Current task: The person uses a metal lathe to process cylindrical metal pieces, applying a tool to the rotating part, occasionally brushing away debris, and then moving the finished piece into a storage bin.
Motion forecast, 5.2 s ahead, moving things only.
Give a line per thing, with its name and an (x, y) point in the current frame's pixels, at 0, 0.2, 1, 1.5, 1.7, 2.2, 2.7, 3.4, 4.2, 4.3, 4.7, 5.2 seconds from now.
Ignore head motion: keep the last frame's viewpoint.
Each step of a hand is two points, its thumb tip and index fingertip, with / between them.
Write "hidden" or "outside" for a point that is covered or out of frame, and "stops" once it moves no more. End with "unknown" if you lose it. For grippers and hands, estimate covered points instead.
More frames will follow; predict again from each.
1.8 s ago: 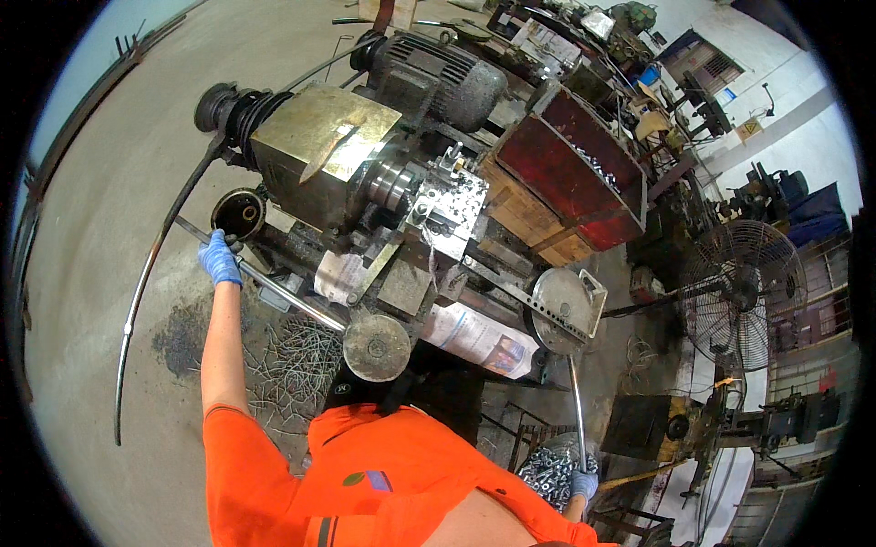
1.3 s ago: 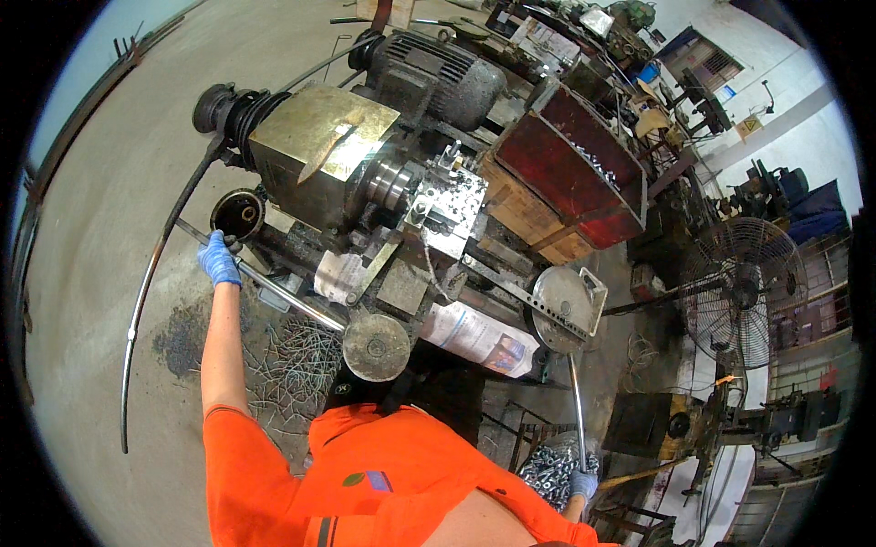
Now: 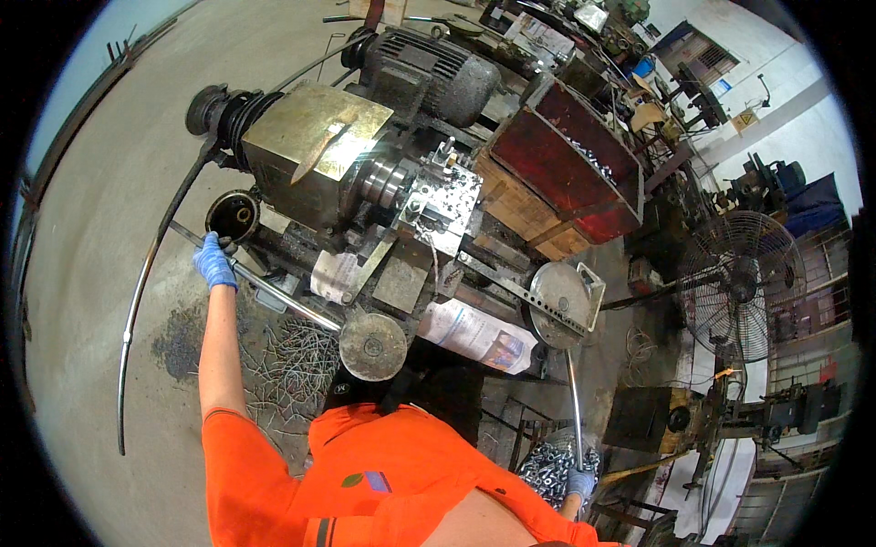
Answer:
steel feed lever with large disc hub: (575, 406) (574, 406) (572, 407) (572, 408) (571, 409) (572, 405) (602, 387) (630, 349) stops
lathe tool slide block: (441, 204) (441, 203) (442, 201) (440, 199) (441, 201) (448, 202) (458, 201) (461, 208) (454, 204) stops
left hand: (212, 232)/(215, 233) (212, 231)/(213, 233) (212, 231)/(214, 232) (212, 231)/(213, 232) (212, 231)/(212, 232) (210, 232)/(211, 234) (210, 235)/(216, 239) (220, 238)/(227, 239) (227, 272)/(231, 277) (244, 274)/(240, 276) (266, 295)/(259, 291) (281, 292)/(273, 290)
right hand: (572, 470)/(580, 473) (571, 471)/(579, 474) (568, 474)/(574, 477) (566, 475)/(574, 479) (566, 475)/(574, 479) (566, 457)/(574, 462) (605, 394)/(612, 396) (582, 334)/(589, 330) (531, 407)/(538, 412) (540, 422)/(546, 427) (488, 461)/(491, 465) (499, 436)/(499, 443)

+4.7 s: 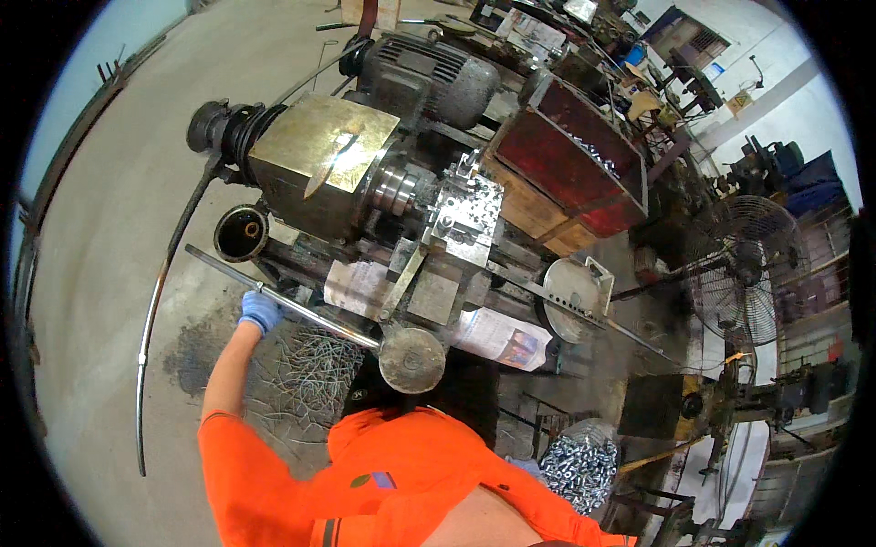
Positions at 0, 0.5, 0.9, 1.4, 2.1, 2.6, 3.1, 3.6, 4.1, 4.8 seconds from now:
long steel clamping lever: (153, 305) (153, 305) (153, 305) (153, 305) (193, 330) (193, 313) (182, 297) (195, 293) (185, 299) (185, 299)
wooden-handled brush: (330, 163) (330, 163) (330, 163) (330, 163) (330, 163) (330, 163) (330, 163) (330, 163) (330, 163) (259, 156)
small cylindrical metal piece: (419, 198) (419, 198) (419, 198) (419, 198) (415, 193) (411, 191) (417, 193) (537, 173) hidden hidden
left hand: (279, 308)/(271, 305) (294, 304)/(285, 303) (286, 305)/(279, 304) (236, 293)/(229, 286) (205, 326)/(192, 338) (204, 324)/(186, 326) (189, 306)/(176, 307) (206, 314)/(184, 306) (311, 199)/(292, 160) (249, 188)/(244, 170)
right hand: (508, 458)/(512, 462) (519, 433)/(518, 439) (540, 420)/(541, 423) (535, 307)/(538, 299) (393, 215)/(420, 206) (390, 213)/(420, 205) (396, 218)/(422, 209) (530, 176)/(538, 177) (510, 276)/(516, 265) (510, 356)/(514, 350)

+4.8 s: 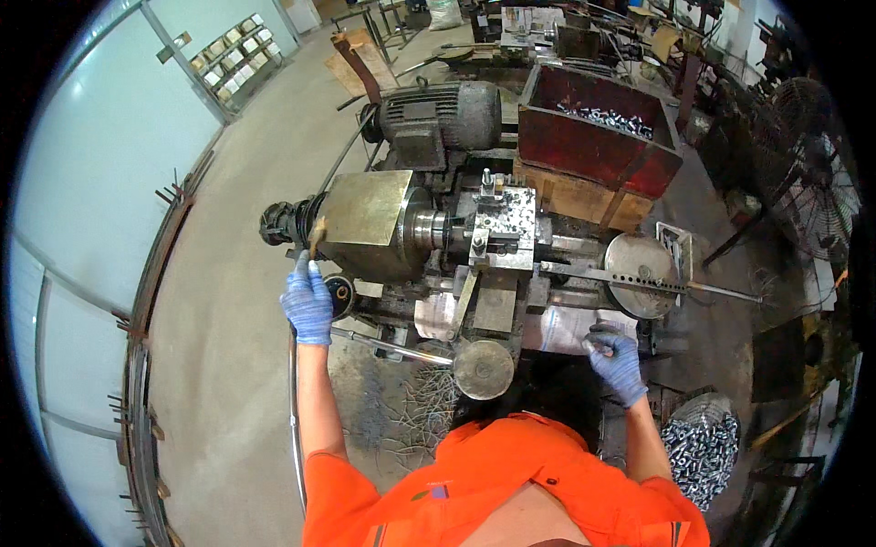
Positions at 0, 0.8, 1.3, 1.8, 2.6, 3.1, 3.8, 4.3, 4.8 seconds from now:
wooden-handled brush: (316, 239) (450, 263) (367, 218) stops
small cylindrical metal piece: hidden hidden hidden hidden hidden hidden (681, 425) (676, 419) (683, 403)
left hand: (315, 265)/(308, 253) (443, 283)/(441, 268) (364, 251)/(357, 235) (345, 289)/(341, 283) (387, 317)/(382, 313) (388, 317)/(383, 315) (401, 305)/(402, 296) (397, 311)/(397, 304) (415, 310)/(415, 301)
right hand: (587, 347)/(591, 340) (597, 355)/(600, 347) (614, 365)/(618, 358) (635, 403)/(638, 404) (676, 427)/(686, 433) (676, 427)/(688, 428) (673, 425)/(686, 421) (671, 421)/(678, 426) (677, 401)/(688, 397)

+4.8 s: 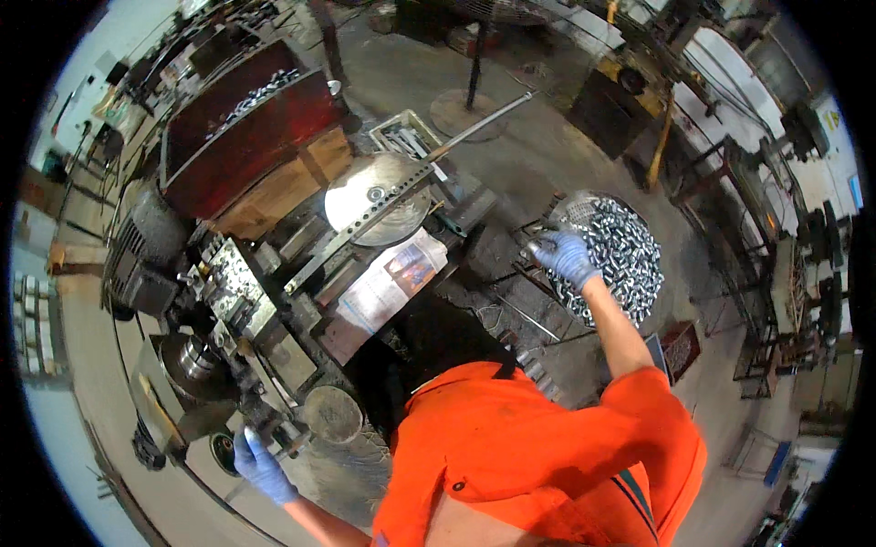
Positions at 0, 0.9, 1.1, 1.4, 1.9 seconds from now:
small cylindrical metal piece: (538, 245) (324, 368) (310, 377) (299, 373) (276, 379)
left hand: (249, 428)/(246, 417) (321, 373)/(304, 344) (302, 382)/(301, 348) (287, 380)/(287, 348) (261, 393)/(260, 361)
right hand: (530, 249)/(538, 234) (351, 406)/(331, 381) (350, 412)/(326, 393) (338, 406)/(314, 394) (304, 398)/(289, 393)

